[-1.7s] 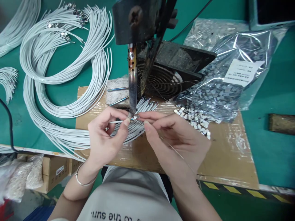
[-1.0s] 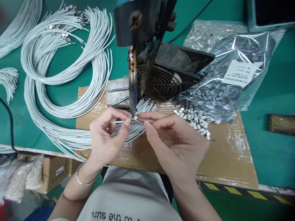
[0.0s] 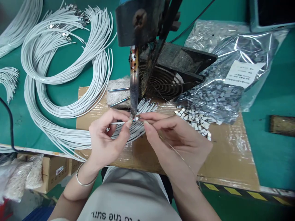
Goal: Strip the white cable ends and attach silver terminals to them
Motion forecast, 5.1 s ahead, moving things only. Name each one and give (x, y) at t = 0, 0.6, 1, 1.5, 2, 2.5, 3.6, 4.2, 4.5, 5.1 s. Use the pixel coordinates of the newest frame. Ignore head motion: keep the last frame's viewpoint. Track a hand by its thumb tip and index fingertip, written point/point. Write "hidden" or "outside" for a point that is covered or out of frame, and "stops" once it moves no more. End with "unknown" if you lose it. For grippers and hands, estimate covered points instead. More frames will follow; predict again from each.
white cable with silver terminal: (117, 123) (117, 124) (117, 125) (126, 147) (136, 172) stops
white cable: hidden hidden hidden hidden hidden (132, 156) (126, 152) (123, 157) stops
thin solder wire: (171, 147) (170, 148) (170, 149) (190, 155) (208, 160) (224, 165) (180, 171) (176, 181) (176, 181) (177, 177)
small silver terminal: hidden hidden hidden hidden hidden hidden (149, 153) (142, 157) (142, 158) (144, 161)
left hand: (130, 122)/(131, 125) (130, 121)/(130, 124) (129, 123)/(130, 126) (143, 180)/(149, 188) (116, 152)/(123, 147) (117, 160)/(123, 159) (140, 153)/(137, 160) (139, 153)/(132, 158) (138, 153)/(134, 159) (138, 157)/(135, 163)
right hand: (145, 124)/(148, 133) (143, 125)/(146, 131) (144, 126)/(147, 134) (292, 137)/(240, 129) (241, 141)/(189, 132) (196, 136)/(189, 135) (151, 151)/(149, 155) (143, 156)/(137, 156) (144, 155)/(135, 155) (142, 158)/(139, 158)

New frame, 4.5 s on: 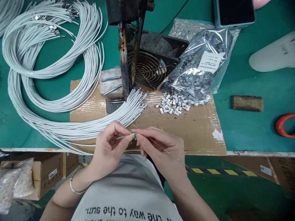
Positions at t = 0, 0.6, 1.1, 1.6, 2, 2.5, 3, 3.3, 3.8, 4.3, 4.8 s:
thin solder wire: (164, 149) (165, 145) (170, 149) (151, 147) (160, 143) (165, 145) (165, 134) (161, 139) (161, 138) stops
small silver terminal: (136, 136) (137, 139) (138, 140) (131, 129) (134, 130) (137, 134) (143, 131) (134, 131) (134, 131) (134, 131) (134, 129)
left hand: (132, 134)/(128, 139) (132, 137)/(130, 143) (132, 135)/(127, 142) (132, 129)/(129, 132) (130, 130)/(131, 132) (132, 136)/(132, 137) (130, 129)/(129, 132) (129, 130)/(128, 133) stops
right hand: (137, 134)/(129, 134) (136, 136)/(132, 136) (137, 137)/(133, 142) (133, 133)/(125, 134) (136, 133)/(130, 128) (140, 136)/(133, 137) (143, 128)/(140, 127) (138, 131)/(135, 132) (137, 131)/(135, 132) (138, 129)/(135, 131) (137, 127)/(134, 129)

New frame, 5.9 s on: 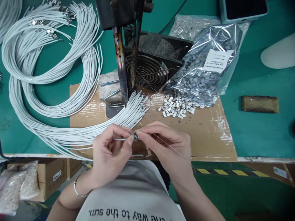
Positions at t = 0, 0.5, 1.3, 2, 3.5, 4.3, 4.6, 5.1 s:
white cable: (119, 139) (116, 133) (111, 119) (111, 114) stops
thin solder wire: (166, 144) (166, 140) (161, 135) (160, 128) stops
small silver terminal: (136, 137) (136, 128) (128, 112) (128, 107) stops
left hand: (130, 137)/(129, 140) (128, 130)/(127, 133) (124, 115)/(122, 117) (123, 109)/(121, 112) stops
right hand: (138, 133)/(137, 136) (152, 125)/(142, 116) (137, 119)/(141, 127) (138, 112)/(142, 120) (137, 113)/(140, 121) (137, 114)/(140, 120) stops

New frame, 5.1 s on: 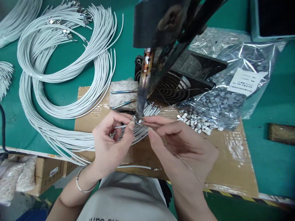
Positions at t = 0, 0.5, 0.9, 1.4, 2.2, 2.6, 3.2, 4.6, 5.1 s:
right hand: (147, 131)/(152, 140) (147, 131)/(152, 140) (147, 130)/(152, 140) (147, 130)/(152, 139) (147, 130)/(151, 139) (147, 130)/(153, 139) (148, 130)/(150, 139) (146, 131)/(148, 137) (145, 131)/(147, 135)

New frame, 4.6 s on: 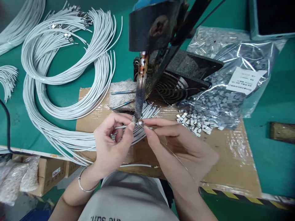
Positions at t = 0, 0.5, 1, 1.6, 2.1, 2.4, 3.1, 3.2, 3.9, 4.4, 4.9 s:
white cable: (120, 127) (119, 127) (120, 128) (130, 174) (138, 176) stops
white cable: hidden hidden hidden hidden hidden (134, 148) (133, 165) (130, 158) (128, 159) (128, 161) (128, 166)
thin solder wire: (173, 153) (172, 153) (172, 154) (275, 160) (254, 210) (235, 174) (219, 182) (223, 186) (184, 181) (185, 184) (185, 185)
small silver terminal: (140, 123) (140, 123) (139, 124) (153, 179) (155, 177) stops
small silver terminal: hidden hidden hidden hidden hidden hidden (174, 144) (176, 148) (146, 158) (147, 163) (148, 171)
left hand: (134, 123)/(133, 127) (134, 122)/(133, 128) (133, 123)/(133, 128) (143, 170)/(146, 177) (117, 156)/(124, 151) (117, 154)/(123, 153) (153, 166)/(149, 168) (150, 159)/(145, 161) (147, 159)/(139, 163) (150, 163)/(137, 164) (153, 167)/(137, 171)
right hand: (146, 130)/(148, 136) (145, 131)/(146, 135) (146, 130)/(146, 136) outside/(240, 137) (250, 152)/(198, 143) (207, 140)/(192, 141) (174, 145)/(175, 145) (174, 148)/(176, 147) (148, 159)/(145, 159) (147, 164)/(145, 164) (148, 170)/(146, 171)

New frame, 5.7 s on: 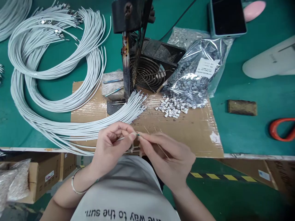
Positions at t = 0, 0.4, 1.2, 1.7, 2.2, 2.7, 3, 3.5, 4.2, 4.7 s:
white cable: (121, 139) (120, 139) (120, 139) (119, 138) (120, 136) (120, 133) (117, 129) (113, 121) (111, 118) (111, 116)
thin solder wire: (161, 149) (166, 144) (167, 142) (165, 137) (166, 136) (155, 123) (167, 143) (163, 133) (162, 127) (161, 123)
small silver terminal: (138, 134) (138, 134) (139, 133) (138, 131) (137, 130) (139, 126) (137, 120) (131, 112) (130, 108) (129, 105)
left hand: (137, 132)/(134, 137) (135, 132)/(133, 136) (134, 134)/(132, 137) (133, 133)/(130, 136) (134, 133)/(131, 135) (133, 128)/(131, 132) (131, 124)/(128, 127) (127, 115)/(124, 118) (125, 111)/(123, 114) (125, 109)/(123, 112)
right hand: (140, 138)/(135, 137) (143, 134)/(141, 135) (142, 132)/(138, 132) (140, 127)/(139, 128) (139, 128)/(137, 126) (157, 122)/(145, 113) (149, 125)/(152, 133) (140, 120)/(147, 127) (138, 115)/(144, 120) (139, 112)/(144, 117)

